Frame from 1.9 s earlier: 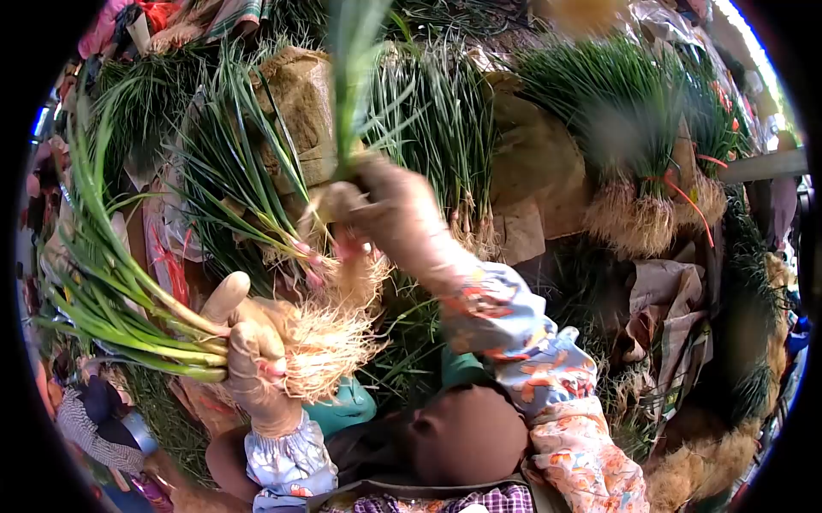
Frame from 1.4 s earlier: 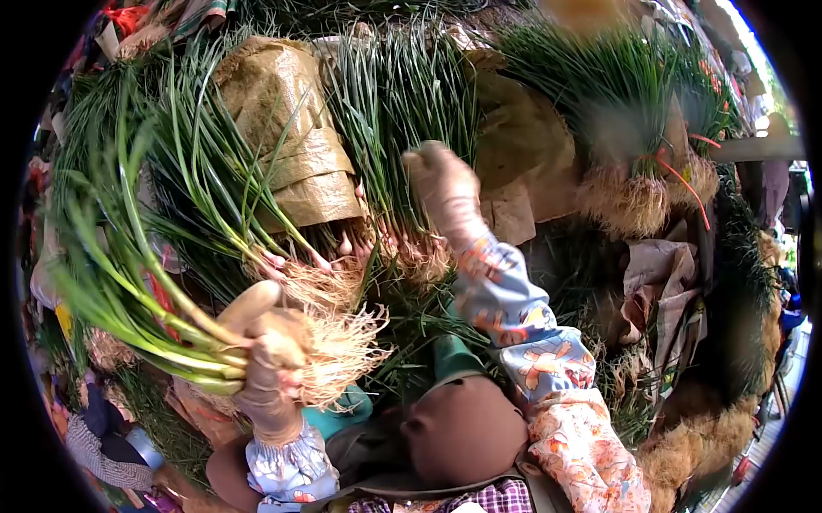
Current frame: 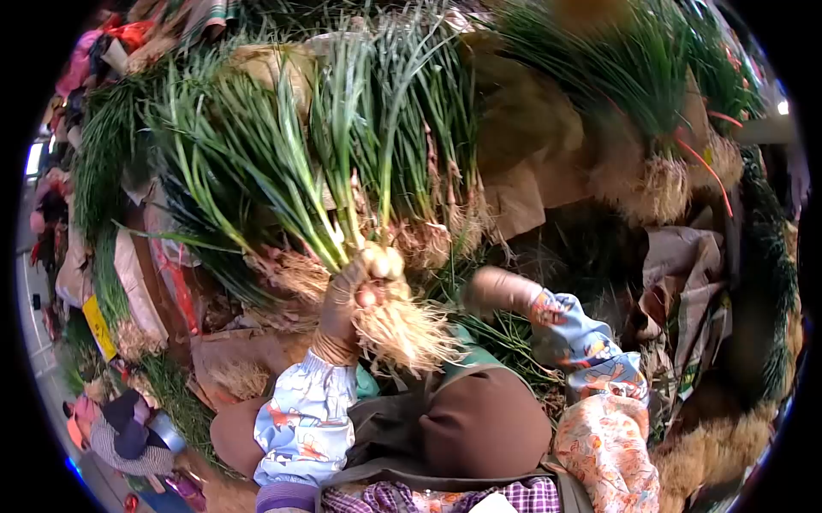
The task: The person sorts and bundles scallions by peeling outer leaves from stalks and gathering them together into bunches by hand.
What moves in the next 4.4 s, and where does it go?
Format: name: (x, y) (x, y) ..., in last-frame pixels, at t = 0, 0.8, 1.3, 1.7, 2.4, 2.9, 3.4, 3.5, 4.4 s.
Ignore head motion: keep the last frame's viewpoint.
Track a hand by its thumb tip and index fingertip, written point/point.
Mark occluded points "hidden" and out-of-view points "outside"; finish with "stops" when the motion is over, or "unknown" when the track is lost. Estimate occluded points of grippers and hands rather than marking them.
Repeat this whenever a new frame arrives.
large bunch of scallions: (327, 237) (338, 231) (349, 235) (326, 240) (304, 224) (323, 224) (343, 231) (352, 230) (353, 234)
left hand: (365, 252)/(378, 270) (373, 259)/(393, 257) (392, 256)/(396, 262) (348, 258)/(363, 269) (342, 244)/(359, 230) (362, 248)/(379, 236) (378, 254)/(390, 236) (391, 258)/(406, 243) (387, 255)/(406, 237)
right hand: (466, 279)/(471, 281) (447, 165)/(462, 166) (387, 226)/(397, 228) (463, 244)/(469, 241) (450, 156)/(462, 154) (481, 170)/(482, 175) (499, 289)/(507, 283) (461, 200)/(481, 201) (438, 191)/(454, 188)

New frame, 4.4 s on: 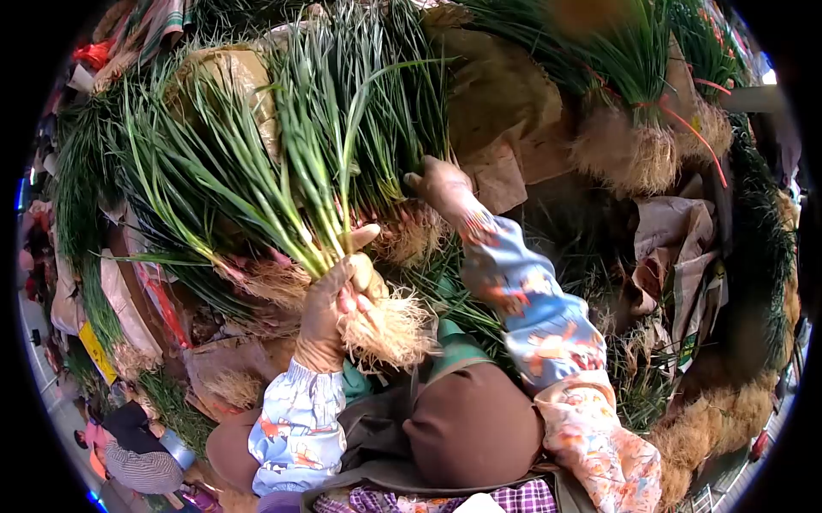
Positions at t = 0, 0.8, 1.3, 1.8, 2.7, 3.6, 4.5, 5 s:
large bunch of scallions: (312, 237) (307, 236) (339, 231) (302, 236) (324, 231) (317, 233) (344, 228) (329, 235)
single scallion: hidden hidden hidden hidden (433, 148) (370, 192) hidden hidden
single scallion: hidden hidden hidden hidden hidden hidden (387, 182) (371, 191)
left hand: (349, 257)/(371, 233) (346, 256)/(359, 251) (382, 258)/(391, 260) (344, 259)/(360, 260) (373, 251)/(382, 243) (350, 255)/(362, 247) (383, 261)/(388, 261) (350, 266)/(368, 268)
right hand: (408, 176)/(425, 171) (464, 236)/(471, 236) (376, 222)/(381, 228) (457, 250)/(465, 244) (422, 164)/(431, 171) (471, 243)/(478, 241) (376, 208)/(388, 213) (379, 202)/(361, 206)

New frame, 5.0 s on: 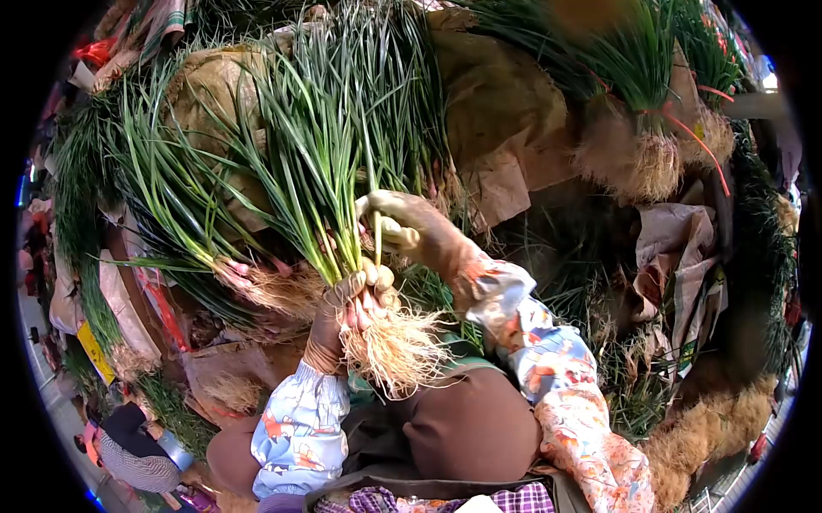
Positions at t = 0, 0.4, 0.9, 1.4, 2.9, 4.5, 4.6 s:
large bunch of scallions: (331, 244) (319, 247) (301, 235) (335, 239) (349, 231) (330, 239) (325, 242)
single scallion: hidden hidden (430, 132) (379, 199) hidden hidden hidden
single scallion: hidden hidden hidden hidden (396, 194) (413, 208) (413, 216)
left hand: (352, 275)/(370, 277) (343, 273)/(358, 280) (340, 261)/(359, 244) (371, 262)/(387, 264) (387, 263)/(393, 264) (369, 269)/(378, 261) (364, 278)/(373, 269)
right hand: (382, 210)/(363, 214) (430, 200)/(437, 205) (426, 132)/(436, 135) (382, 200)/(371, 210) (396, 219)/(400, 227) (473, 235)/(469, 229) (493, 303)/(487, 303)

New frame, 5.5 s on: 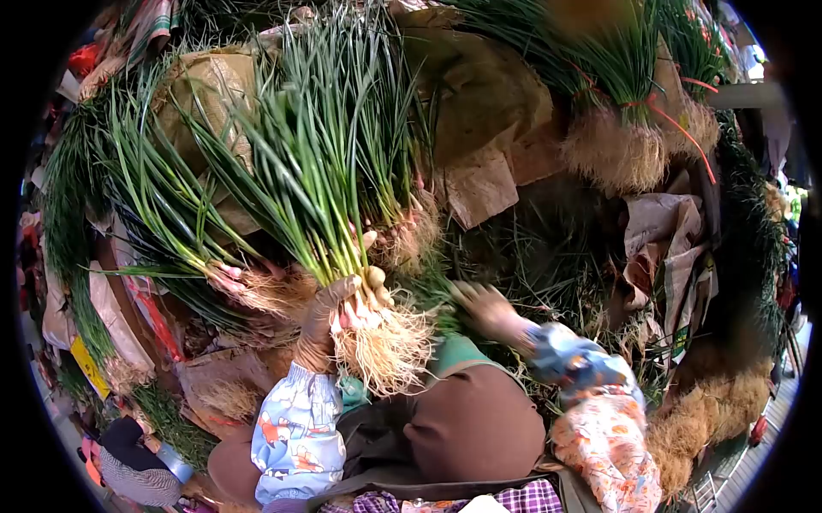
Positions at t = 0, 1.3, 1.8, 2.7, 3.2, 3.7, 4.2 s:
large bunch of scallions: (327, 237) (252, 268) (265, 245) (336, 242) (307, 247) (305, 246) (338, 250)
single scallion: hidden hidden (422, 138) (374, 207) (364, 202) hidden hidden
left hand: (352, 279)/(370, 246) (295, 311)/(319, 287) (310, 269)/(325, 242) (380, 275)/(383, 275) (337, 278)/(354, 273) (343, 275)/(360, 247) (375, 278)/(383, 286)
right hand: (462, 317)/(453, 287) (486, 284)/(491, 282) (421, 149)/(416, 158) (373, 227)/(386, 228) (364, 243)/(355, 236) (384, 208)/(398, 200) (375, 250)/(377, 245)

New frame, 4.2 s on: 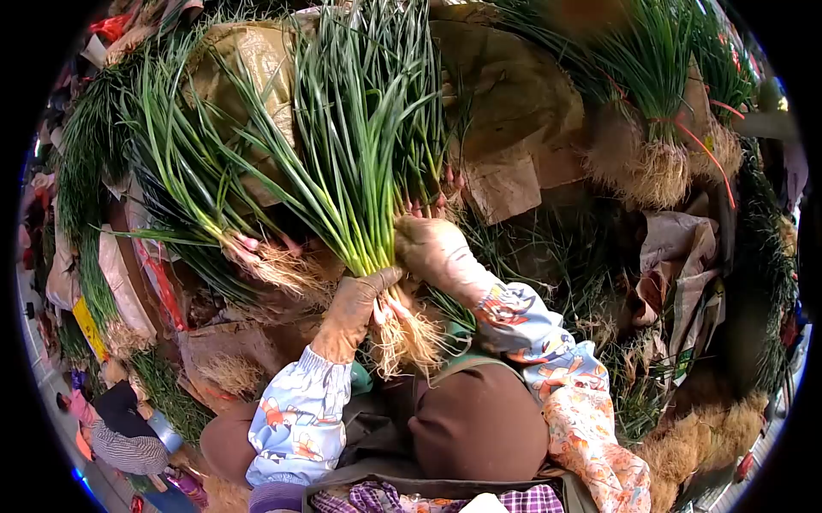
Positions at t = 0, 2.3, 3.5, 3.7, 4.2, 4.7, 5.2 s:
large bunch of scallions: (360, 231) (323, 223) (323, 221) (325, 217) (330, 220) (364, 231) (326, 222)
single scallion: hidden hidden hidden (483, 152) (492, 175) (413, 200) hidden
left hand: (394, 263)/(401, 272) (373, 255)/(381, 249) (365, 256)/(368, 229) (367, 253)/(374, 228) (370, 261)/(377, 236) (404, 269)/(408, 263) (368, 254)/(382, 226)
right hand: (396, 235)/(398, 231) (456, 247)/(463, 260) (505, 139)/(511, 135) (470, 174)/(481, 169) (494, 182)/(480, 194) (427, 216)/(433, 220) (426, 169)/(442, 176)

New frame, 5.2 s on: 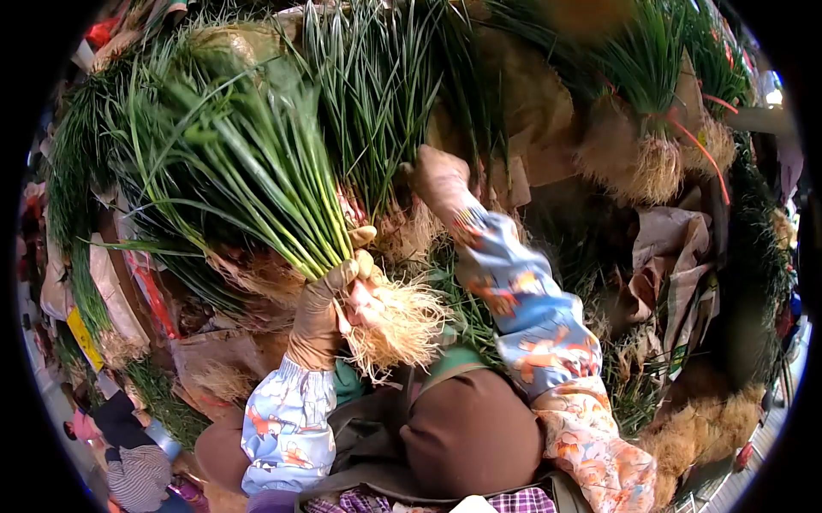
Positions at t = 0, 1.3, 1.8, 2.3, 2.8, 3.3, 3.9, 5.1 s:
large bunch of scallions: (306, 231) (285, 234) (333, 233) (324, 231) (339, 233) (339, 232) (325, 240) (332, 235)
single scallion: (414, 154) (341, 159) hidden hidden hidden hidden hidden hidden
left hand: (349, 263)/(364, 233) (342, 263)/(349, 250) (378, 271)/(383, 258) (367, 263)/(377, 249) (379, 266)/(383, 258) (376, 272)/(386, 240) (365, 278)/(370, 254) (361, 283)/(372, 240)
right hand: (411, 170)/(428, 176) (477, 162)/(476, 164) (392, 188)/(397, 193) (420, 211)/(434, 215) (382, 222)/(387, 215) (413, 167)/(426, 167) (437, 250)/(444, 248) (419, 173)/(431, 177)

